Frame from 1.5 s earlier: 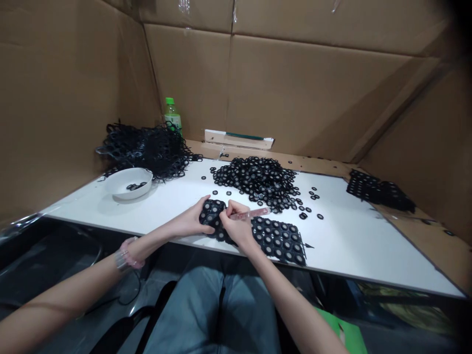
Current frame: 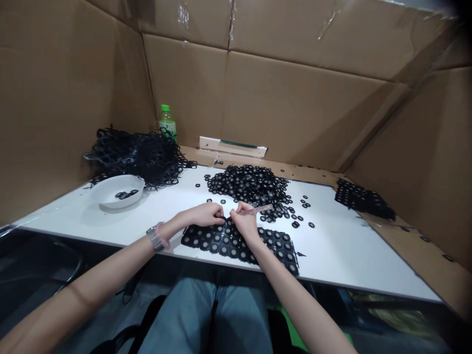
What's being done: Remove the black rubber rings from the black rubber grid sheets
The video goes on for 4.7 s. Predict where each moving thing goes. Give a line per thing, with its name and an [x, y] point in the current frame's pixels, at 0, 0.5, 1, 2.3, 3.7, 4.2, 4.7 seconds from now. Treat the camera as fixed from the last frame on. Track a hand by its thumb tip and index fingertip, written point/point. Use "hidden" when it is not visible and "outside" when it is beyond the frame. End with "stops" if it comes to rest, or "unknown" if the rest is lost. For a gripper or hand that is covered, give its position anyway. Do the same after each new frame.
pink patterned tweezers: [255, 209] [251, 211] [257, 209] [261, 215] [260, 223] [261, 224] [252, 226]
left hand: [226, 222]/[222, 222] [225, 219]/[221, 223] [222, 230]/[211, 226] [225, 234]/[220, 230] [219, 244]/[220, 223] [211, 244]/[215, 246] [215, 244]/[212, 247]
right hand: [232, 212]/[239, 216] [231, 215]/[237, 219] [235, 212]/[241, 216] [234, 217]/[242, 221] [232, 226]/[241, 230] [232, 228]/[241, 231] [227, 234]/[234, 238]

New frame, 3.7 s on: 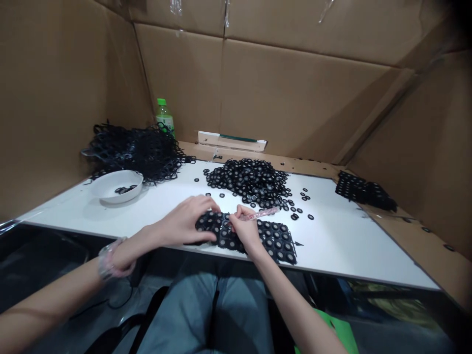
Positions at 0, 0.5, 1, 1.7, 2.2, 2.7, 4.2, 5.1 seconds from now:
pink patterned tweezers: [258, 214] [259, 215] [250, 217] [263, 212] [262, 204] [258, 205] [255, 206] [259, 216]
left hand: [217, 235]/[219, 215] [210, 235]/[213, 237] [213, 235]/[210, 238] [215, 240]/[213, 235] [231, 216]/[223, 220] [231, 214]/[225, 218] [229, 220]/[222, 223] [225, 234]/[227, 226]
right hand: [231, 217]/[239, 221] [230, 219]/[239, 223] [225, 225]/[232, 229] [236, 213]/[245, 217] [239, 208]/[245, 212] [236, 209]/[242, 213] [234, 214]/[242, 217] [235, 224]/[242, 227]

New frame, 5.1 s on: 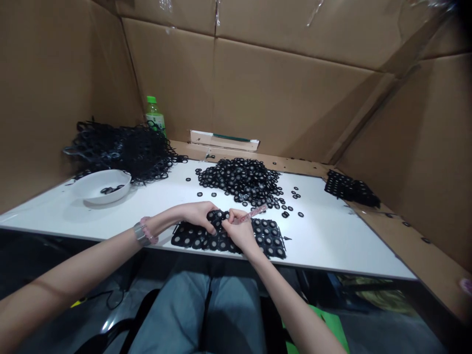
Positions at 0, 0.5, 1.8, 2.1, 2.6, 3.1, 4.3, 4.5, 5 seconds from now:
pink patterned tweezers: [249, 214] [245, 217] [251, 218] [250, 219] [258, 215] [258, 202] [258, 207] [257, 208] [249, 212]
left hand: [215, 233]/[217, 225] [215, 232]/[218, 222] [209, 237]/[208, 243] [210, 237]/[208, 243] [211, 245]/[209, 242] [230, 216]/[221, 220] [227, 225]/[217, 222] [225, 224]/[216, 224] [226, 222]/[222, 225]
right hand: [225, 223]/[232, 225] [223, 224]/[229, 228] [224, 229]/[233, 232] [224, 229]/[232, 231] [229, 222]/[239, 226] [236, 207]/[242, 211] [234, 213]/[242, 217] [234, 214]/[241, 218] [232, 216]/[238, 221]

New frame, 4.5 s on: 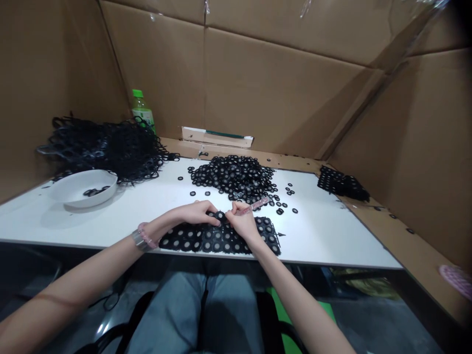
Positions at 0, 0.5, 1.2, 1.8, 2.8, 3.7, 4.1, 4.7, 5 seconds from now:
pink patterned tweezers: [251, 206] [244, 210] [261, 218] [253, 218] [260, 220] [255, 221] [249, 228] [261, 204] [257, 204]
left hand: [220, 224]/[210, 224] [220, 221]/[216, 225] [219, 233]/[218, 224] [218, 234]/[218, 222] [215, 255]/[217, 245] [215, 239]/[213, 243] [215, 237]/[214, 240] [230, 214]/[227, 216] [229, 219]/[220, 223]
right hand: [229, 213]/[236, 217] [226, 216]/[233, 220] [234, 217]/[243, 226] [227, 222]/[235, 228] [231, 226]/[240, 232] [229, 230]/[237, 233] [226, 234]/[234, 238] [237, 202]/[245, 210] [236, 210]/[242, 212]

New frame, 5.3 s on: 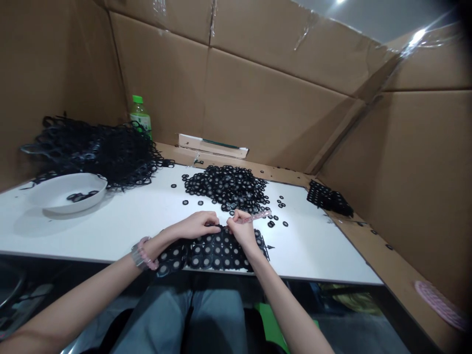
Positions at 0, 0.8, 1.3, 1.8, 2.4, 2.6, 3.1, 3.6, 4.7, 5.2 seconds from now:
pink patterned tweezers: [253, 217] [253, 217] [250, 218] [256, 218] [249, 224] [247, 226] [258, 228] [250, 233] [263, 236] [251, 237]
left hand: [221, 229]/[216, 232] [222, 230]/[214, 233] [222, 230]/[214, 234] [223, 232]/[211, 234] [218, 240]/[208, 236] [219, 240]/[208, 236] [219, 241]/[211, 236] [213, 255]/[212, 247] [217, 280]/[218, 258] [207, 261]/[209, 266]
right hand: [230, 221]/[236, 224] [229, 222]/[235, 226] [227, 222]/[234, 227] [231, 220]/[238, 224] [226, 229]/[234, 234] [224, 231]/[232, 237] [231, 226]/[240, 233] [225, 238]/[234, 244] [231, 233]/[242, 243] [225, 247]/[234, 252]

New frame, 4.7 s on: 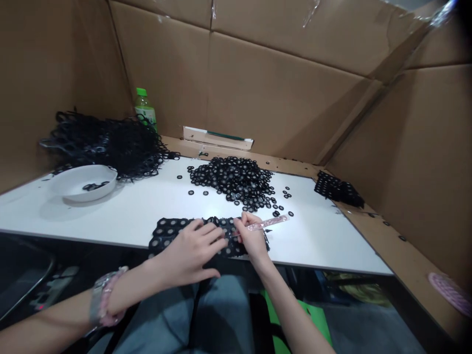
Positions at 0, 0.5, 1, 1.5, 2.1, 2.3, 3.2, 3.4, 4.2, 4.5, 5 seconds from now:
black rubber grid sheet with rings: [208, 238] [208, 236] [209, 236] [205, 238] [205, 239] [205, 239] [208, 240] [207, 238] [206, 239] [205, 238] [202, 230]
pink patterned tweezers: [265, 223] [254, 225] [250, 227] [266, 206] [255, 208] [254, 209] [259, 215] [258, 214] [267, 217] [265, 223] [258, 205]
left hand: [220, 263]/[222, 243] [211, 246]/[213, 251] [216, 243]/[213, 249] [226, 220]/[219, 219] [225, 220]/[219, 223] [227, 219]/[221, 222] [227, 229]/[213, 225] [226, 228]/[216, 227] unknown
right hand: [234, 220]/[245, 230] [229, 234]/[238, 238] [227, 236]/[235, 240] [239, 205]/[248, 214] [232, 213]/[239, 216] [231, 214]/[239, 217] [236, 220]/[243, 224] [236, 221]/[243, 223] [238, 216]/[247, 223] [237, 218]/[247, 228] [234, 205]/[242, 212]

